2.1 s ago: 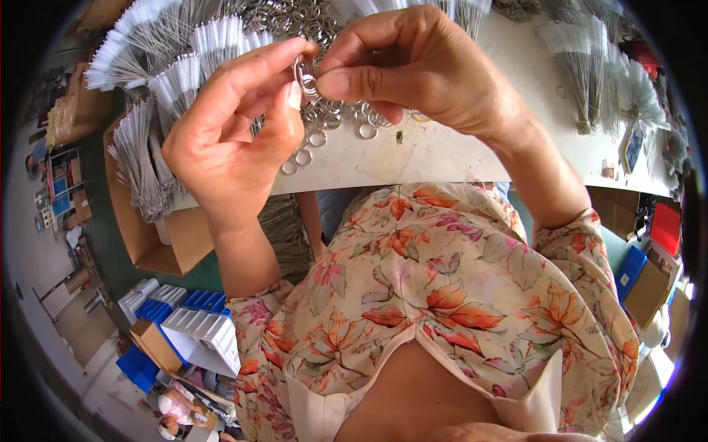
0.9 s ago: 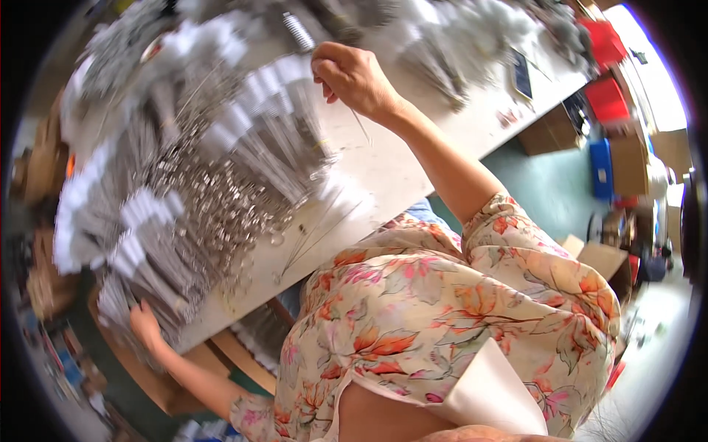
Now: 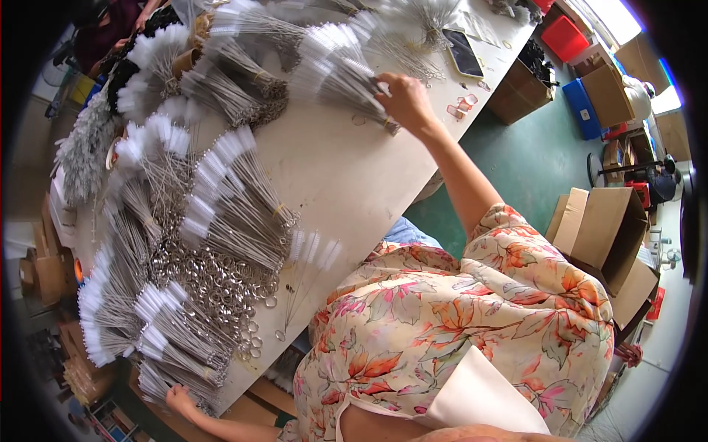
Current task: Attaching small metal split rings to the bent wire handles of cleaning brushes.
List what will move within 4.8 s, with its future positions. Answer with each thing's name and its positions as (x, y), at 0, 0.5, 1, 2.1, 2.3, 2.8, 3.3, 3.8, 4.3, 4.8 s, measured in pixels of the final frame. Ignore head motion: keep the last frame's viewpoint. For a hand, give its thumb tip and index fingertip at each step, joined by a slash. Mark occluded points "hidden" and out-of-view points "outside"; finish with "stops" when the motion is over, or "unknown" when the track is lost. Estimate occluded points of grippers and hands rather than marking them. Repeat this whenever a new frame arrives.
small set of white-bristled wire brushes: hidden (130, 392) hidden (250, 122) (252, 126) (246, 140) (248, 222) (378, 89) (272, 260) (379, 220)
tapered bundle of white wire brushes: (346, 64) (346, 64) (346, 64) (322, 70) (325, 68) (316, 83) stops
left hand: (174, 382)/(177, 384) (147, 390)/(148, 389) (160, 271)/(170, 249) (260, 143)/(279, 141) (259, 146)/(282, 143) (251, 156)/(275, 139) (264, 179)/(267, 163) (259, 230)/(251, 214) (272, 264)/(257, 242) (238, 327)/(231, 325)
right hand: (376, 95)/(376, 82) (388, 51)/(392, 48) (378, 49)/(354, 57) (338, 113)/(336, 113) (338, 107)/(343, 109) (295, 202)/(302, 198) (280, 148)/(257, 159) (349, 155)/(350, 154) (278, 257)/(291, 270) (348, 198)/(342, 197)

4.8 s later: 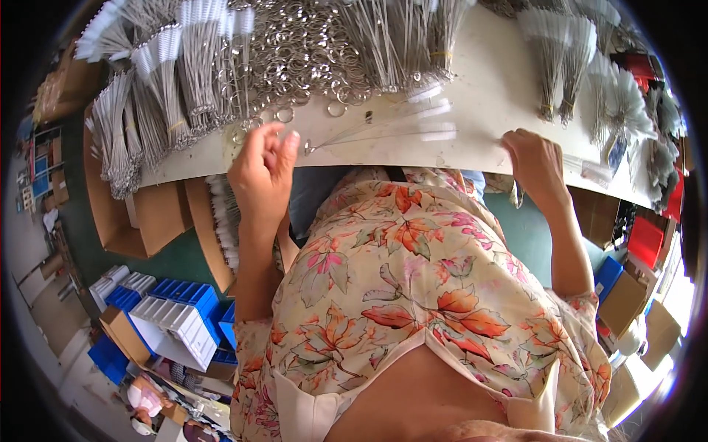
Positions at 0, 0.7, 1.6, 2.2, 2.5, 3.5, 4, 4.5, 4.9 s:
small set of wire brushes on a split ring: (389, 126) (321, 138) (246, 97) (232, 137) (212, 179) (242, 270) hidden hidden hidden
small set of white-bristled wire brushes: (515, 190) (281, 124) (180, 123) (177, 183) (180, 239) (233, 277) hidden hidden hidden
banded bundle of white wire brushes: (548, 61) (548, 61) (548, 61) (548, 61) (548, 61) (548, 61) (548, 61) (548, 61) (568, 71)
left hand: (298, 140)/(289, 130) (255, 128)/(268, 102) (157, 116)/(159, 85) (125, 174)/(140, 147) (116, 227)/(125, 209) (278, 262)/(271, 255) (245, 197)/(250, 188) (530, 96)/(525, 91) (560, 71)/(550, 76)
right hand: (513, 149)/(509, 144) (316, 141)/(313, 143) (198, 105)/(199, 91) (177, 158)/(182, 150) (179, 205)/(170, 197) (311, 207)/(306, 203) (350, 159)/(345, 155) (552, 114)/(555, 115) (549, 128)/(557, 128)

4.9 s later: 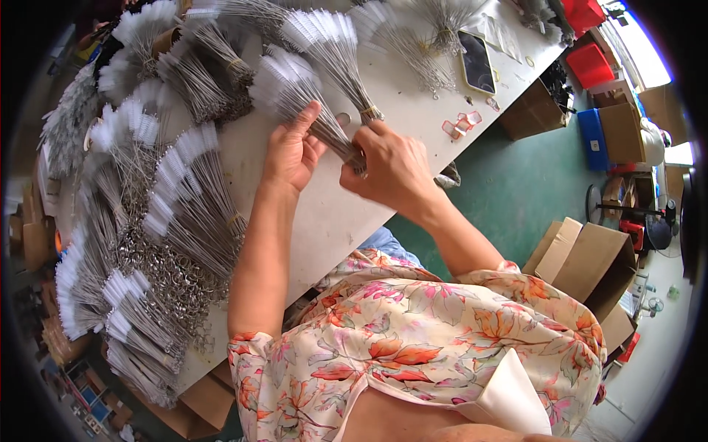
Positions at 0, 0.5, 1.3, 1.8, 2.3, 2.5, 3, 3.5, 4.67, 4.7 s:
banded bundle of white wire brushes: (306, 107) (236, 162) (219, 178) (231, 161) (205, 164) (204, 169) (191, 192) (195, 202) (194, 209) (208, 198)
left hand: (314, 103)/(321, 109) (197, 159)/(294, 89) (174, 188)/(250, 122) (218, 180)/(268, 161) (186, 166)/(227, 123) (172, 176)/(234, 123) (181, 188)/(221, 155) (169, 185)/(207, 156) (205, 199)/(206, 185) (235, 185)/(236, 177)
right hand: (351, 166)/(363, 151) (318, 217)/(308, 208) (347, 138)/(341, 127) (398, 188)/(386, 176) (342, 163)/(337, 150) (285, 252)/(262, 238) (294, 263)/(287, 254) (284, 255)/(284, 255) (357, 112)/(345, 115) (367, 98)/(353, 96)

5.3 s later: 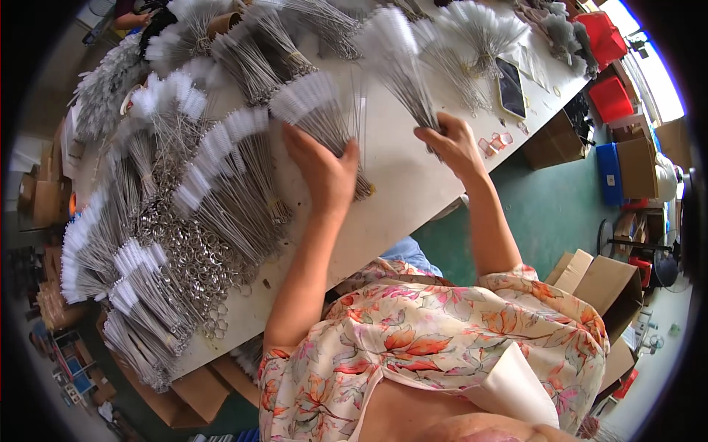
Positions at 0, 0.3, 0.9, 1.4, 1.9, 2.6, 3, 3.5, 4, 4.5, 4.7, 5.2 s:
banded bundle of white wire brushes: (324, 127) (349, 127) stops
tapered bundle of white wire brushes: (405, 77) (424, 64) (224, 168) (225, 203) (235, 171) (144, 222) (156, 206) (178, 188) (228, 194) (242, 178) (238, 180) (293, 156)
yellow rubber band: hidden hidden (270, 244) (269, 257) hidden hidden hidden (301, 229) (274, 252) (275, 257) hidden hidden
left hand: (353, 143)/(291, 125) (374, 146)/(314, 127) (185, 165)/(249, 138) (187, 176)/(243, 168) (195, 177)/(273, 122) (125, 217)/(145, 182) (145, 189)/(181, 175) (132, 184)/(179, 161) (194, 192)/(264, 96) (202, 159)/(280, 140) (190, 176)/(243, 151) (321, 145)/(327, 138)
right hand: (419, 132)/(428, 138) (426, 124)/(432, 127) (315, 227)/(299, 215) (317, 255)/(280, 241) (298, 248)/(301, 238) (336, 230)/(339, 244) (339, 280)/(352, 271) (338, 231)/(348, 229) (300, 252)/(293, 237) (326, 265)/(303, 243) (323, 238)/(319, 234) (415, 209)/(423, 226)

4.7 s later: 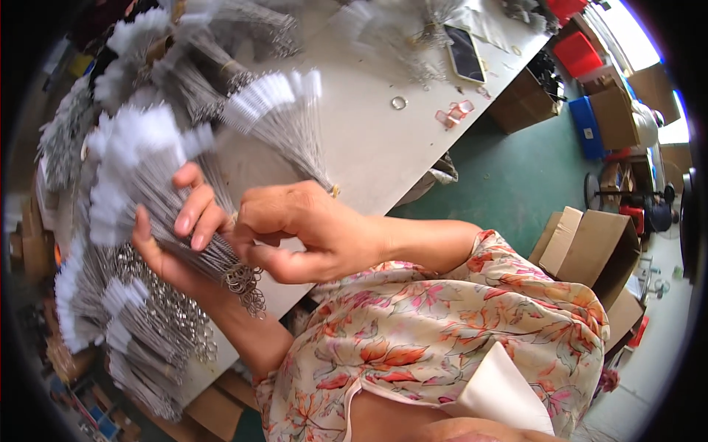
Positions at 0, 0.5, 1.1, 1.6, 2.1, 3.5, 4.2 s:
tapered bundle of white wire brushes: (171, 210) (224, 173) (253, 93) (340, 105) (330, 76) stops
large fanned bundle of wire brushes: (434, 15) (434, 15) (434, 15) (434, 15) (434, 15) (462, 2) (306, 61)
left hand: (136, 213)/(179, 178) (247, 156)/(259, 146) (330, 68)/(297, 67) (370, 144)/(299, 123) (295, 158)/(258, 132) (369, 99)/(380, 93) (326, 73)/(347, 71)
right hand: (266, 250)/(261, 247) (361, 202)/(375, 218) (356, 193)/(355, 189) (348, 102)/(357, 111) (396, 112)/(407, 102) (446, 22)/(450, 34) (319, 146)/(338, 129)

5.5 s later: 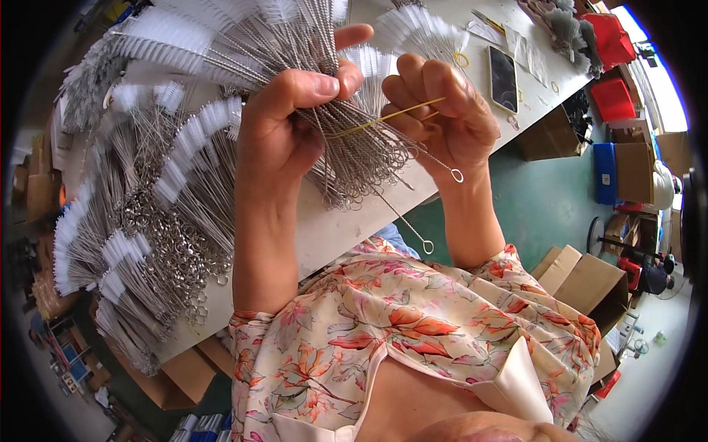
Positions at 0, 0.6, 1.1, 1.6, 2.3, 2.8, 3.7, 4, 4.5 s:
large fanned bundle of wire brushes: (299, 72) (218, 70) (240, 63) (206, 61) (194, 34) (439, 32) (442, 55) stops
yellow rubber band: (387, 117) (345, 140) (415, 110) (356, 148) (484, 114) (522, 107) hidden hidden hidden
left hand: (320, 82)/(353, 33) (221, 41)/(251, 14) (261, 34)/(263, 18) (205, 18)/(212, 12) outside (473, 44)/(449, 44) (380, 183)/(387, 195) (354, 215)/(356, 219) (260, 227)/(278, 239)
right hand: (453, 68)/(457, 108) (414, 184)/(395, 191) (490, 107)/(486, 127) (401, 160)/(408, 160) (428, 119)/(430, 129) (533, 92)/(529, 97) (397, 158)/(387, 180) (364, 177)/(354, 198) (274, 214)/(259, 210)

